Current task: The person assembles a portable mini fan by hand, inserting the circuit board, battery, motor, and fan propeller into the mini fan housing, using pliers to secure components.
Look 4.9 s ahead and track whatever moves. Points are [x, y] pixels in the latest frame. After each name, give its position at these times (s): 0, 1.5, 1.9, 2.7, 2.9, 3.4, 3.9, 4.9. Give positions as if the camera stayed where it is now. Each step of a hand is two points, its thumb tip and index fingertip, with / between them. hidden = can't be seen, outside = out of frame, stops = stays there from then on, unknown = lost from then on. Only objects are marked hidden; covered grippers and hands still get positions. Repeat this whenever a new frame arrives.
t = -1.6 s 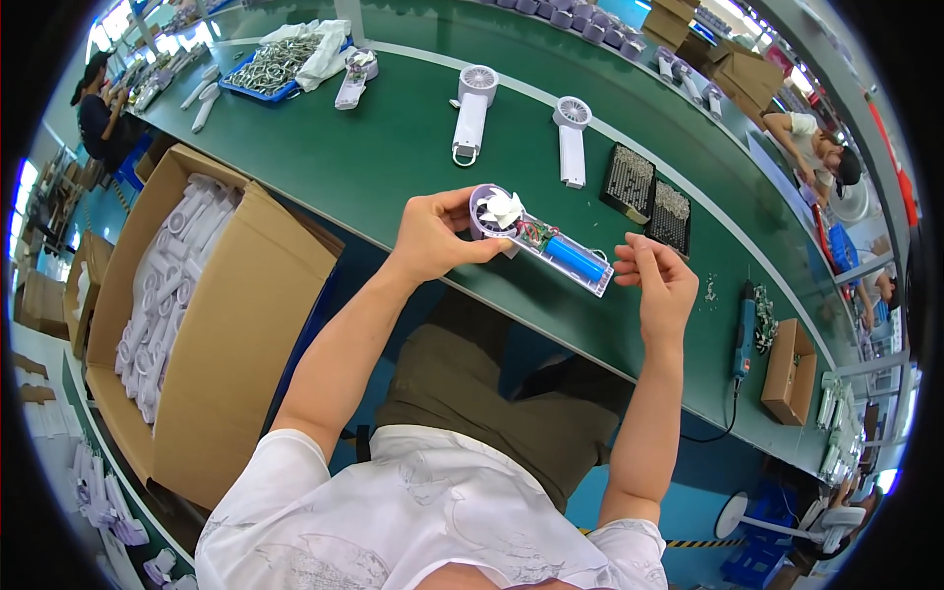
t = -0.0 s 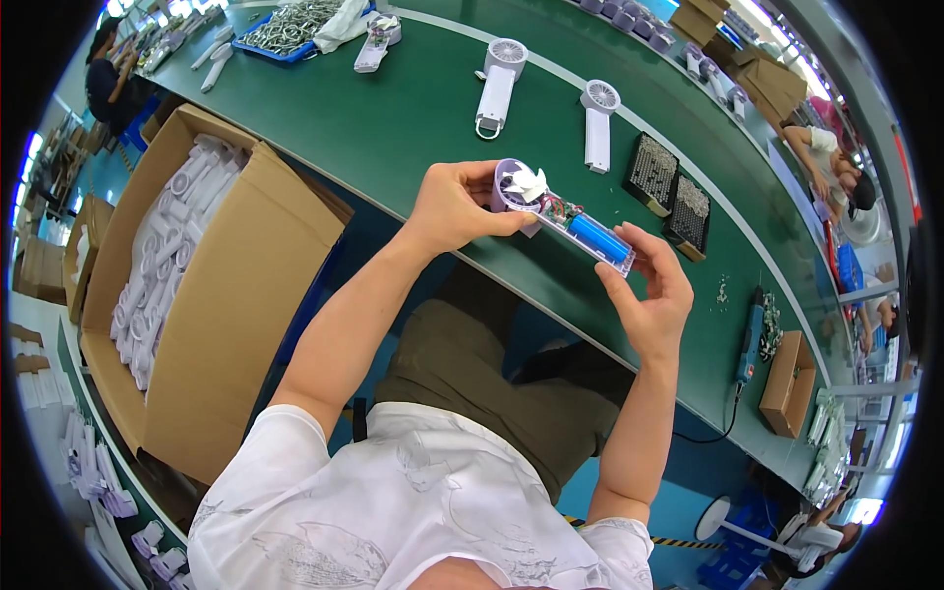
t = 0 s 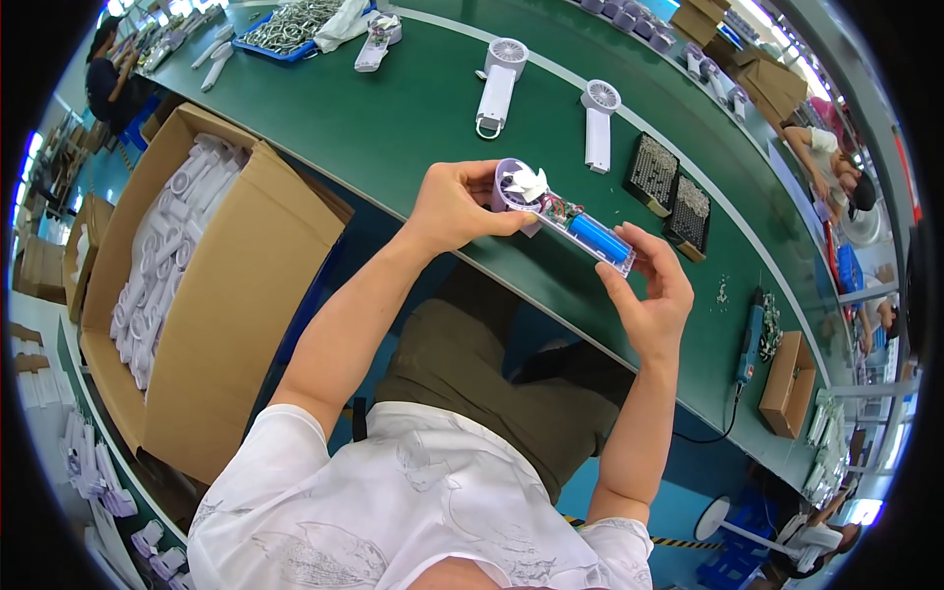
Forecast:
purple fan body with battery and propeller: [558, 215] [559, 233] [556, 230] [538, 223] stops
white fan cover with round grille: [597, 124] [603, 125] [638, 146] [573, 209] [569, 212] [574, 213] stops
left hand: [527, 218]/[526, 173] [533, 236]/[531, 185] stops
right hand: [601, 269]/[626, 229] [588, 130]/[626, 117] [630, 154]/[639, 132] [575, 243]/[586, 198] [574, 244]/[583, 198] [577, 247]/[585, 200] stops

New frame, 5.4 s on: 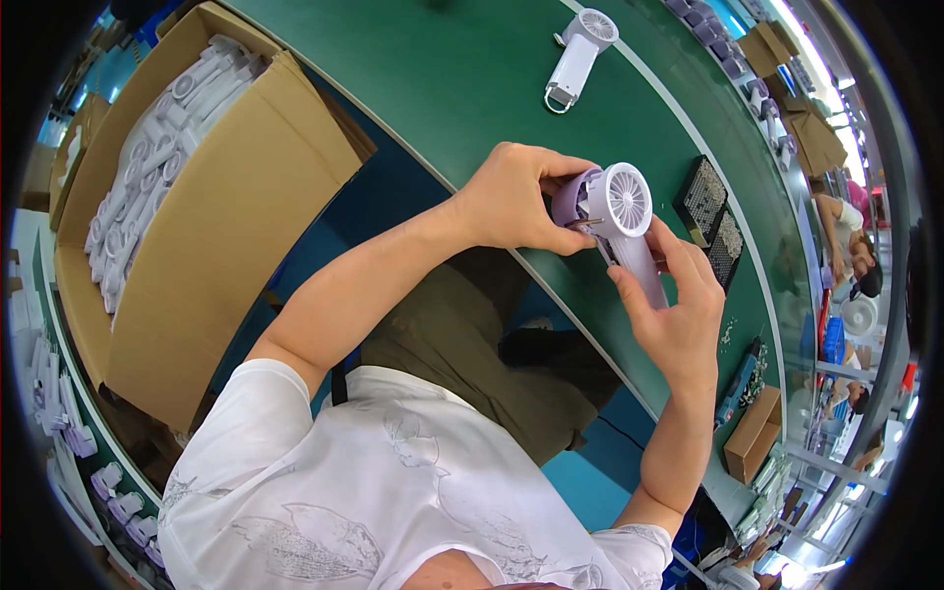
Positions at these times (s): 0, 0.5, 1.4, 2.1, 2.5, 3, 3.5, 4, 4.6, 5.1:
purple fan body with battery and propeller: [584, 223] [593, 241] [611, 283] [611, 283] [610, 285] [613, 281] [613, 276] [616, 275] [611, 273] [608, 285]
white fan cover with round grille: [631, 242] [643, 265] [619, 328] [621, 326] [620, 327] [627, 324] [655, 284] [651, 278] [646, 285] [624, 321]
left hand: [583, 242]/[595, 177] [590, 268]/[618, 196] [587, 306]/[618, 264] [587, 306]/[618, 264] [585, 305]/[617, 265] [593, 308]/[622, 257] [605, 298]/[638, 234] [607, 295]/[634, 239] [599, 293]/[631, 238] [580, 316]/[628, 260]
right hand: [619, 274]/[652, 218] [608, 276]/[668, 208] [603, 345]/[646, 312] [611, 346]/[646, 313] [606, 343]/[649, 313] [610, 341]/[661, 298] [628, 302]/[673, 236] [630, 295]/[675, 235] [619, 299]/[669, 242] [606, 332]/[649, 301]

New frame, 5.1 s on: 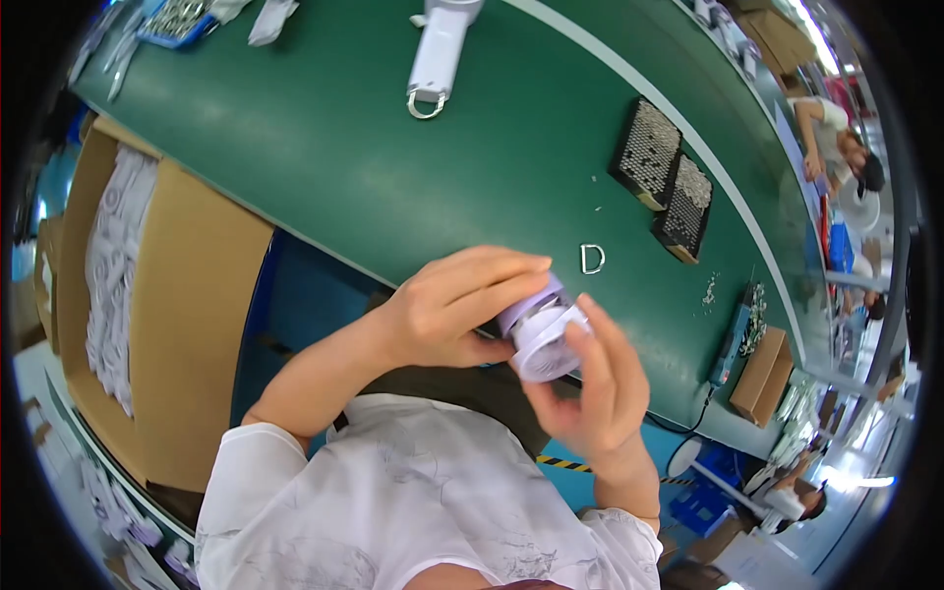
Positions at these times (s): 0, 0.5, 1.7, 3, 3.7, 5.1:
purple fan body with battery and propeller: [531, 301] [534, 311] [552, 307] [552, 308] [519, 296] [510, 261]
white fan cover with round grille: [552, 342] [541, 360] [578, 294] [577, 306] [531, 279] [524, 242]
metal D-ring: [592, 260] [592, 260] [592, 260] [592, 260] [592, 260] [626, 326]
left hand: [512, 334]/[541, 277] [519, 334]/[539, 294] [533, 309]/[556, 235] [533, 295]/[566, 194] [478, 268]/[489, 190] [468, 234]/[475, 158]
right hand: [539, 351]/[573, 321] [534, 372]/[546, 349] [555, 292]/[581, 216] [546, 268]/[558, 212] [627, 243]/[631, 227] [627, 323]/[626, 298]

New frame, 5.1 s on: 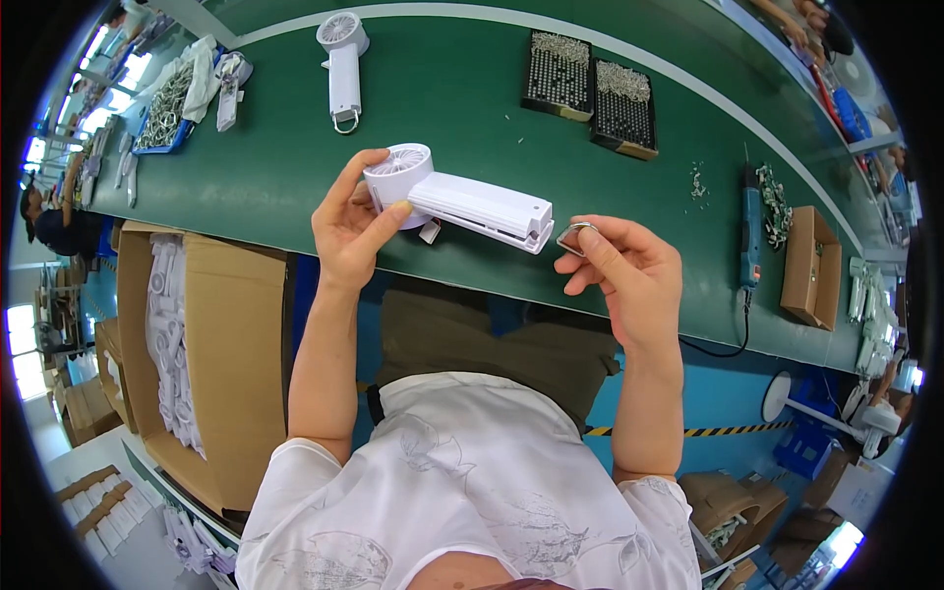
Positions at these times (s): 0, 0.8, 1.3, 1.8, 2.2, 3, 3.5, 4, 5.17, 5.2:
purple fan body with battery and propeller: [450, 218] [454, 224] [460, 223] [467, 226] [468, 230] [483, 234] [480, 227] [483, 226] [507, 217] [507, 217]
white fan cover with round grille: [456, 198] [462, 201] [466, 200] [474, 207] [477, 211] [491, 218] [495, 215] [500, 214] [523, 206] [523, 207]
metal D-ring: [575, 237] [587, 258] [585, 267] [563, 275] [567, 287] [569, 296] [567, 293] [570, 300] hidden hidden
left hand: [403, 207]/[386, 148] [402, 197]/[397, 129] [411, 201]/[402, 131] [421, 207]/[409, 137] [422, 214]/[409, 143] [442, 224]/[427, 163] [452, 220]/[440, 161] [456, 219]/[447, 158] [472, 238]/[478, 155] [472, 238]/[477, 157]
right hand: [580, 235]/[574, 213] [595, 269]/[608, 228] [582, 280]/[598, 273] [558, 298]/[571, 284] [557, 307]/[565, 293] [563, 252]/[554, 241] [550, 247]/[536, 247] [545, 242]/[539, 262] [578, 231]/[545, 258] [578, 230]/[544, 257]

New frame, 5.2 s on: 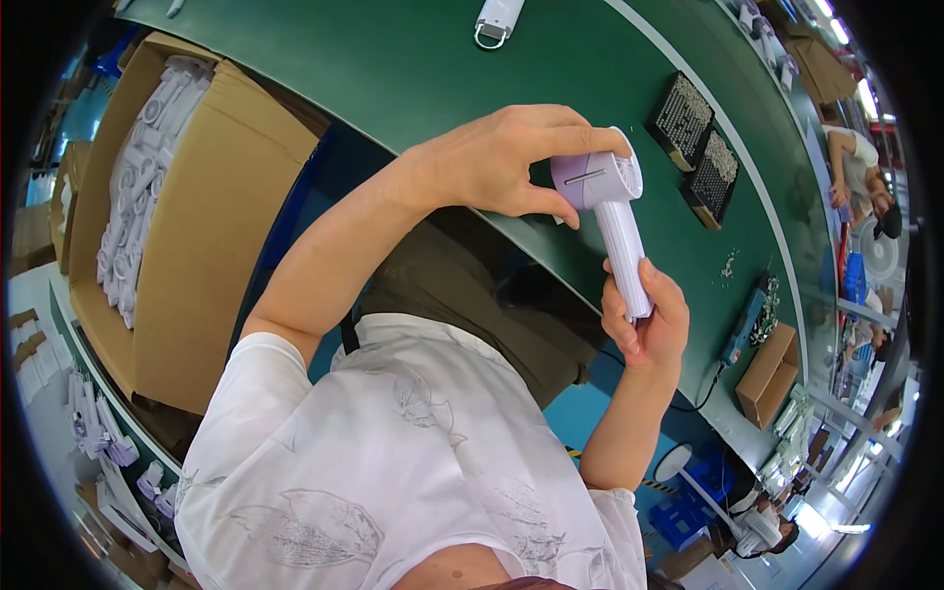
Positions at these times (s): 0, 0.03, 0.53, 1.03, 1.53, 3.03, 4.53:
purple fan body with battery and propeller: [603, 215] [602, 216] [601, 215] [600, 226] [602, 233] [597, 184] [630, 216]
white fan cover with round grille: [622, 215] [621, 216] [619, 211] [618, 227] [620, 234] [614, 190] [646, 227]
left hand: [562, 216]/[623, 154] [562, 216]/[620, 155] [567, 208]/[617, 145] [567, 214]/[621, 154] [566, 221]/[620, 158] [613, 256]/[603, 269] [607, 305]/[579, 302]
right hand: [651, 260]/[605, 264] [651, 259]/[605, 263] [647, 243]/[606, 252] [639, 181]/[587, 214] [641, 181]/[589, 206] [653, 151]/[602, 148] [698, 228]/[633, 197]

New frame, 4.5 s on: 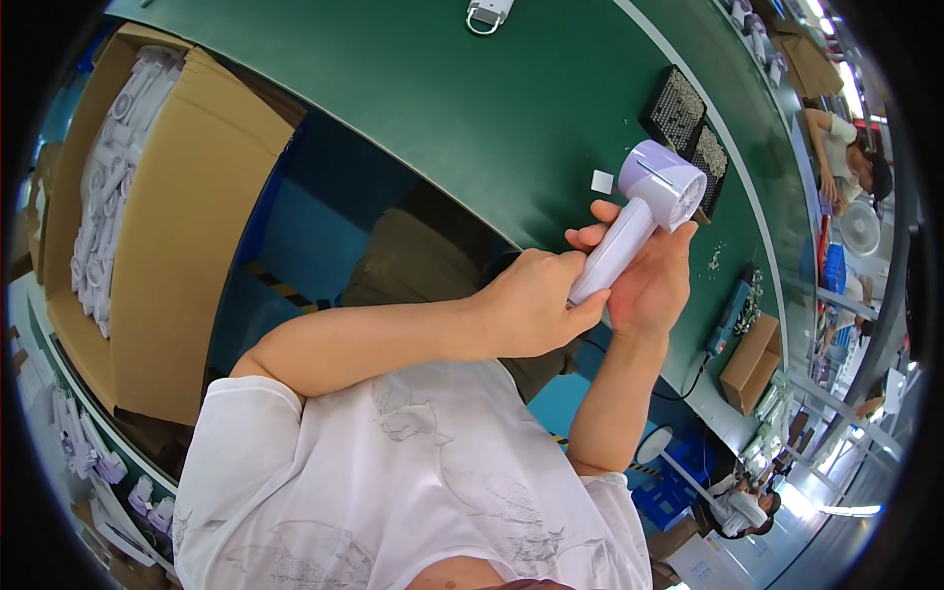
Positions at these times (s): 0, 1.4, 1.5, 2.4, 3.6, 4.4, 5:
purple fan body with battery and propeller: [625, 211] [625, 215] [619, 211] [616, 181] [650, 197] [633, 174] [608, 147]
white fan cover with round grille: [642, 223] [638, 225] [633, 222] [587, 202] [624, 188] [617, 166] [591, 141]
left hand: [601, 301]/[571, 297] [597, 298]/[579, 284] [594, 294]/[581, 281] [592, 250]/[582, 122] [579, 269]/[592, 227] [583, 230]/[605, 213] [554, 207]/[589, 193]
right hand: [694, 226]/[628, 192] [688, 223]/[622, 197] [677, 212]/[619, 195] [577, 223]/[667, 186] [610, 197]/[693, 196] [584, 221]/[686, 186] [570, 218]/[623, 197]

